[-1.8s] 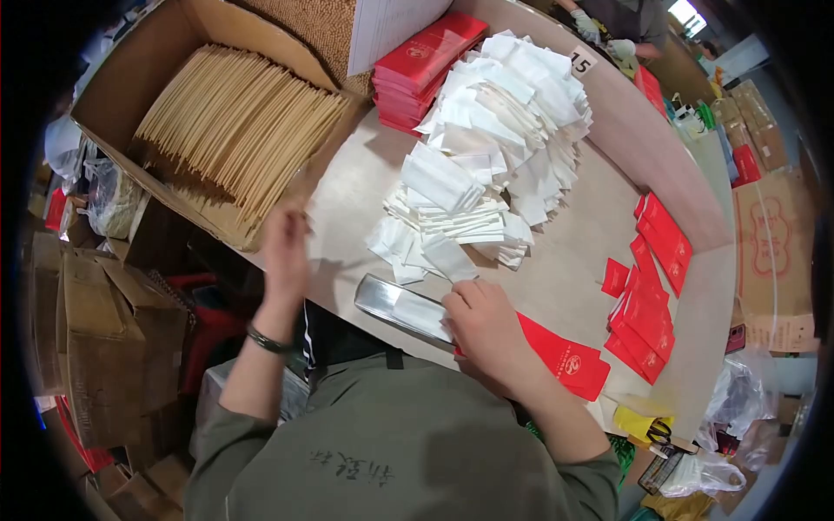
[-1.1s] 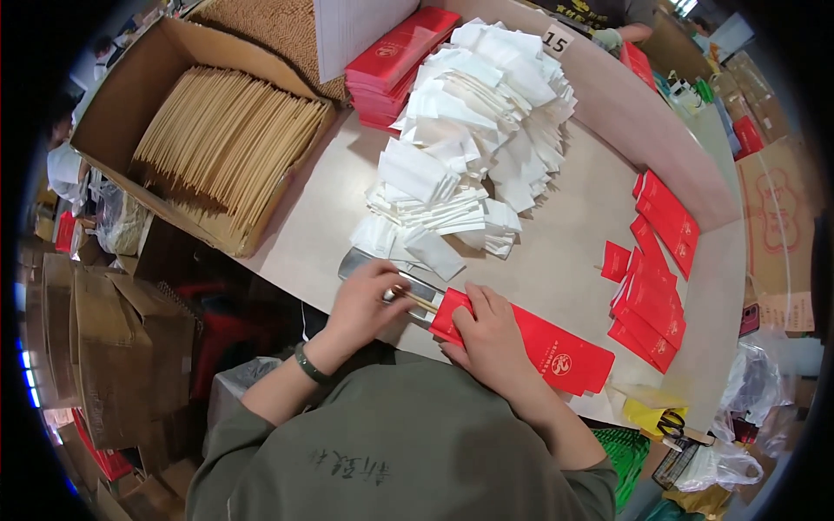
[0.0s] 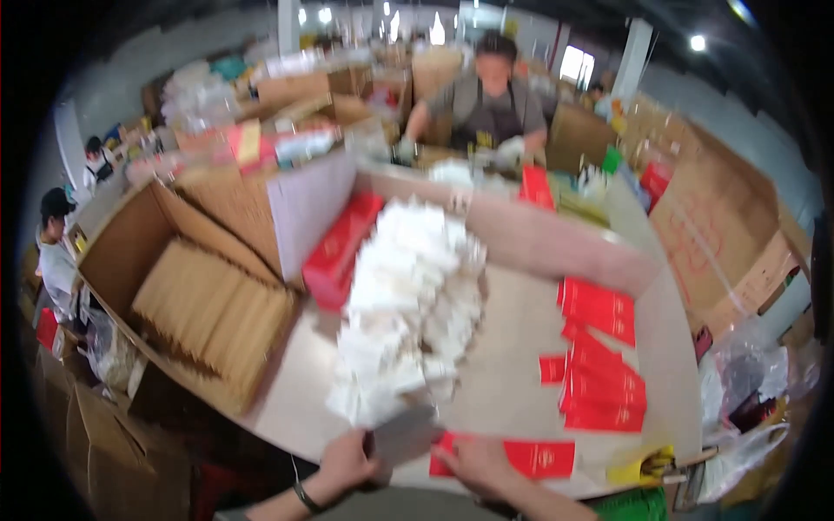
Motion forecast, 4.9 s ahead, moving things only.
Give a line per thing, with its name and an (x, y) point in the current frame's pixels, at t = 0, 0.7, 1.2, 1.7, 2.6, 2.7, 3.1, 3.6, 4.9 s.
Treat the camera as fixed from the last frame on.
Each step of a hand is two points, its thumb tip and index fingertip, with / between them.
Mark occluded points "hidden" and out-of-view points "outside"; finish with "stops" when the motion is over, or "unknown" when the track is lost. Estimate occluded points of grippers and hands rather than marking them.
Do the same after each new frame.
shiny metal scoop: (404, 438) (389, 449) (380, 448) (380, 448) (380, 448) (380, 448) (378, 443) (408, 433) (368, 456)
red paper sleeve: (506, 457) (494, 446) (486, 460) (490, 457) (500, 462) (498, 462) (492, 457) (610, 381) hidden
folded white napkin: (391, 404) (391, 404) (392, 430) (393, 457) hidden hidden hidden hidden hidden
pair of wooden chopsticks: hidden hidden hidden (331, 409) (369, 433) (368, 433) hidden hidden hidden
left hand: (380, 456)/(367, 445) (379, 458)/(378, 420) (236, 349)/(235, 352) (302, 421)/(308, 419) (349, 426)/(346, 420) (354, 428)/(350, 422) (385, 460)/(389, 430) (397, 468)/(381, 448) (313, 414)/(309, 389)
right hand: (432, 454)/(456, 458) (428, 438)/(438, 436) (420, 433)/(426, 430) (425, 479)/(429, 460) (401, 461)/(404, 452) (403, 460)/(406, 452) (407, 464)/(408, 453) (556, 363)/(556, 364) (394, 390)/(401, 387)

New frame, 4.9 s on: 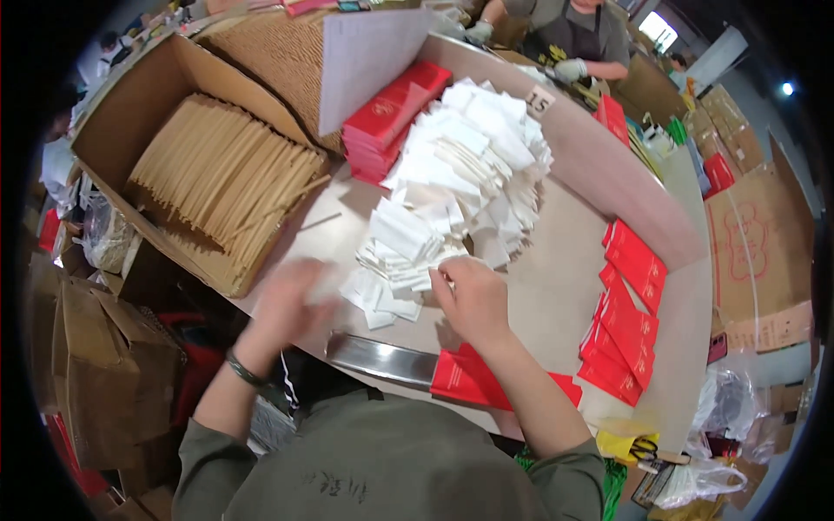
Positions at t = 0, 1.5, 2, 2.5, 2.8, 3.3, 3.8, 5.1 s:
shiny metal scoop: (382, 359) (382, 359) (405, 315) (411, 342) (395, 365) (382, 352) (382, 352) (423, 347)
red paper sleeve: (502, 387) (506, 384) (622, 350) (622, 350) (622, 350) (622, 350) (622, 350) hidden
red paper sleeve: hidden hidden (512, 383) (521, 388) (512, 385) (501, 390) (507, 384) (573, 369)
folded white napkin: hidden hidden hidden hidden hidden (428, 250) (396, 352) hidden
left hand: (326, 301)/(326, 269) (425, 361)/(424, 340) (376, 373)/(373, 346) (375, 365)/(378, 332) (380, 377)/(398, 345) (246, 227)/(242, 217) (226, 223)/(225, 210) (382, 366)/(377, 341)
right hand: (428, 285)/(435, 284) (429, 379)/(439, 361) (524, 369)/(534, 348) (451, 364)/(466, 371) (425, 366)/(433, 370) (435, 257)/(444, 254) (427, 360)/(432, 354) (509, 361)/(524, 358)

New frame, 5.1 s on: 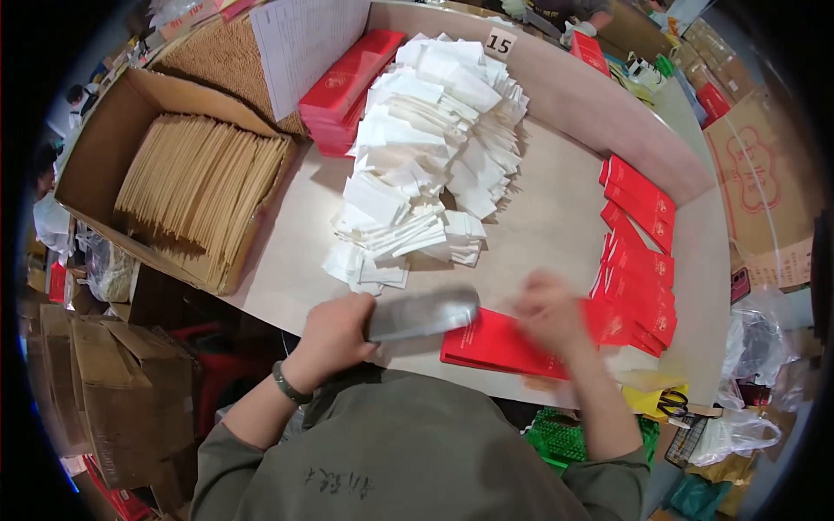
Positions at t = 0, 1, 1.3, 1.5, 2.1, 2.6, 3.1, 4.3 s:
shiny metal scoop: (417, 315) (393, 332) (372, 325) (372, 325) (372, 325) (372, 325) (395, 336) (396, 340)
red paper sleeve: (580, 320) (624, 315) (624, 315) (624, 315) (624, 315) (624, 315) (624, 315) hidden
red paper sleeve: (502, 344) (512, 342) (505, 345) (505, 345) (513, 343) (501, 346) (503, 346) (626, 330)
folded white napkin: hidden (381, 272) (385, 267) (386, 279) (389, 327) (399, 332) hidden hidden
pair of wooden chopsticks: hidden hidden hidden hidden (214, 192) (398, 335) hidden hidden
left hand: (377, 341)/(368, 315) (384, 345)/(390, 294) (223, 221)/(219, 215) (221, 224)/(221, 218) (215, 255)/(220, 249) (370, 329)/(370, 321) (395, 356)/(398, 303) (394, 365)/(408, 313)
right hand: (510, 319)/(526, 314) (429, 326)/(437, 329) (407, 276)/(415, 274) (420, 292)/(425, 289) (421, 352)/(427, 339) (423, 361)/(432, 340) (432, 362)/(429, 340) (427, 341)/(438, 346)

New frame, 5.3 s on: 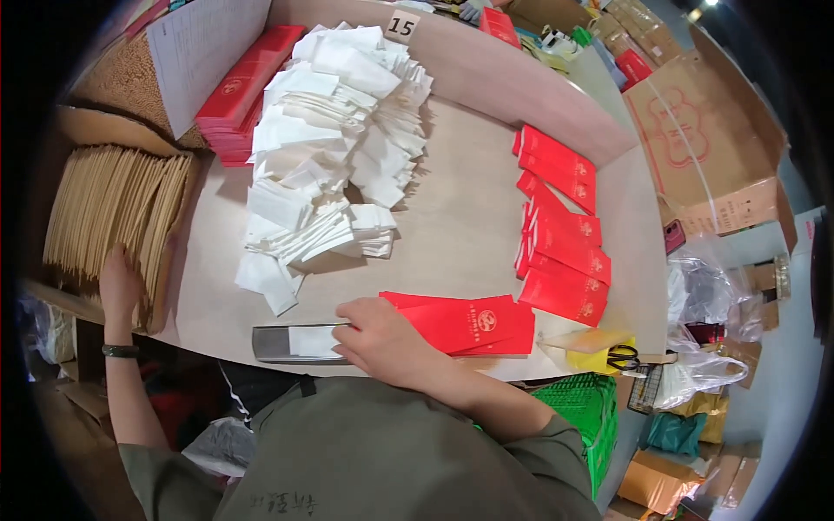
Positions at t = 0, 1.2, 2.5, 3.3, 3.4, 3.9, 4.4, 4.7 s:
shiny metal scoop: (306, 344) (306, 344) (344, 301) (298, 336) stops
red paper sleeve: (443, 324) (443, 330) (575, 265) stops
red paper sleeve: hidden hidden (459, 329) (437, 331) stops
folded white napkin: (279, 289) (279, 289) (279, 289) (276, 276) (285, 276) (291, 342) (280, 334) (280, 334)
pair of wooden chopsticks: hidden hidden hidden hidden hidden hidden (227, 262) (272, 340)
left hand: (126, 255)/(123, 250) (305, 346)/(311, 334) (312, 340)/(301, 310) (144, 253)/(139, 250) (143, 253)/(138, 252) (130, 260)/(130, 252) (218, 316)/(221, 307) (228, 344)/(230, 343)
right hand: (343, 351)/(346, 338) (367, 365)/(371, 340) (381, 325)/(399, 326) (304, 293)/(316, 282) (316, 285)/(325, 275) (344, 328)/(345, 325) (356, 347)/(360, 337) (366, 360)/(374, 339)

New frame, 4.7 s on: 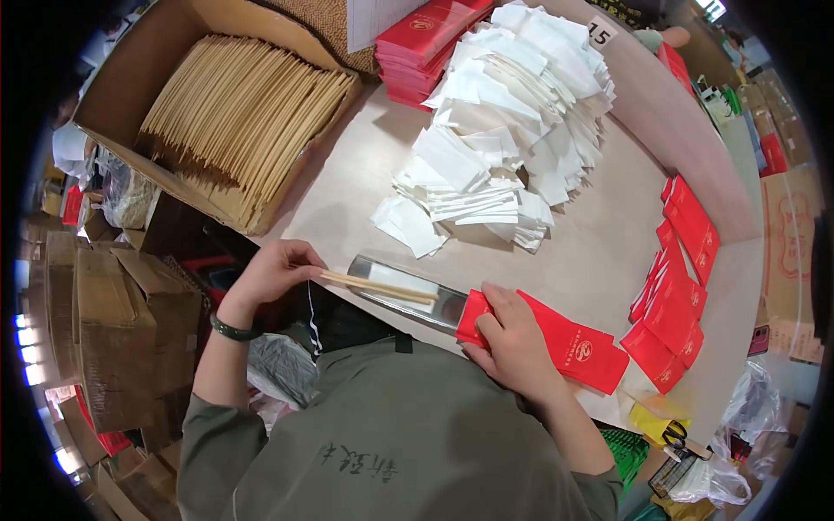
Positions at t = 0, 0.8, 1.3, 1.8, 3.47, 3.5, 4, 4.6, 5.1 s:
shiny metal scoop: (408, 293) (440, 310) (492, 317) (439, 312) (417, 265) (417, 265) (462, 244) (506, 297) (442, 314)
red paper sleeve: (545, 340) (578, 342) (657, 359) (657, 359) (657, 359) (657, 359) (657, 359) hidden hidden
red paper sleeve: hidden hidden (566, 348) (557, 343) (546, 319) (550, 320) (685, 266) stops
red paper sleeve: hidden hidden hidden hidden (594, 361) (594, 361) (594, 361) (588, 351) (568, 351)
left hand: (330, 275)/(332, 275) (404, 305)/(421, 270) (445, 347)/(463, 319) (428, 329)/(452, 289) (436, 292)/(438, 274) (453, 311)/(459, 287) (423, 296)/(413, 264) (445, 337)/(451, 309) (415, 325)/(441, 289)
right hand: (469, 342)/(487, 325) (504, 329)/(511, 322) (500, 323)/(516, 316) (478, 319)/(486, 325) (472, 327)/(484, 304) (470, 328)/(482, 304) (554, 299)/(575, 281) (509, 326)/(529, 325) (479, 315)/(487, 321)

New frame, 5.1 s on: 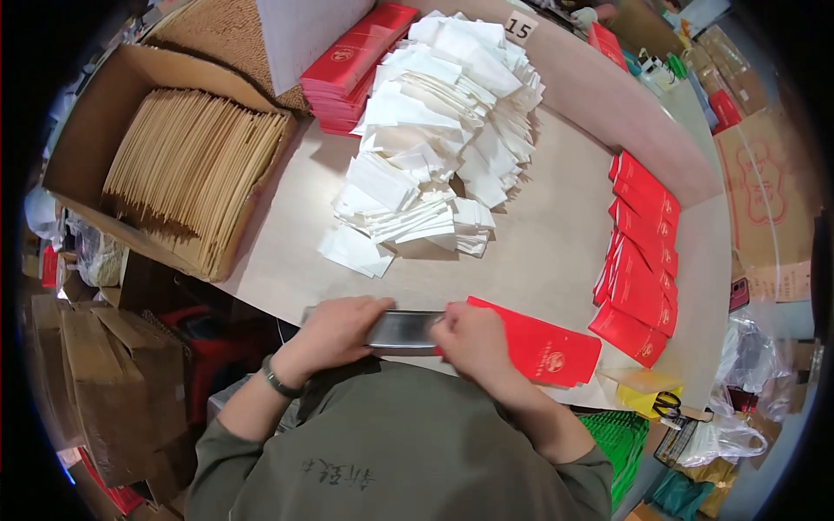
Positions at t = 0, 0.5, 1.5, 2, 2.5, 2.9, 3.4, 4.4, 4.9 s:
shiny metal scoop: (394, 330) (417, 296) (362, 313) (362, 313) (362, 313) (409, 302) (488, 381) (377, 317) (377, 317)
red paper sleeve: (524, 345) (528, 336) (513, 343) (523, 345) (518, 344) (531, 343) (639, 309) stops
folded white napkin: hidden hidden (506, 217) (396, 320) (423, 320) hidden hidden hidden hidden
folded white napkin: hidden hidden hidden hidden hidden hidden hidden (384, 252) (385, 319)
left hand: (378, 344)/(396, 306) (384, 327)/(384, 284) (208, 211)/(208, 197) (255, 256)/(260, 250) (406, 319)/(406, 307) (412, 344)/(421, 286) (437, 395)/(448, 359) (228, 200)/(214, 185) (208, 205)/(207, 199)
right hand: (438, 325)/(448, 330) (465, 310)/(478, 319) (532, 235)/(532, 230) (429, 334)/(436, 318) (436, 349)/(446, 330) (448, 338)/(450, 323) (474, 354)/(479, 319) (398, 273)/(410, 271) (428, 331)/(430, 328)

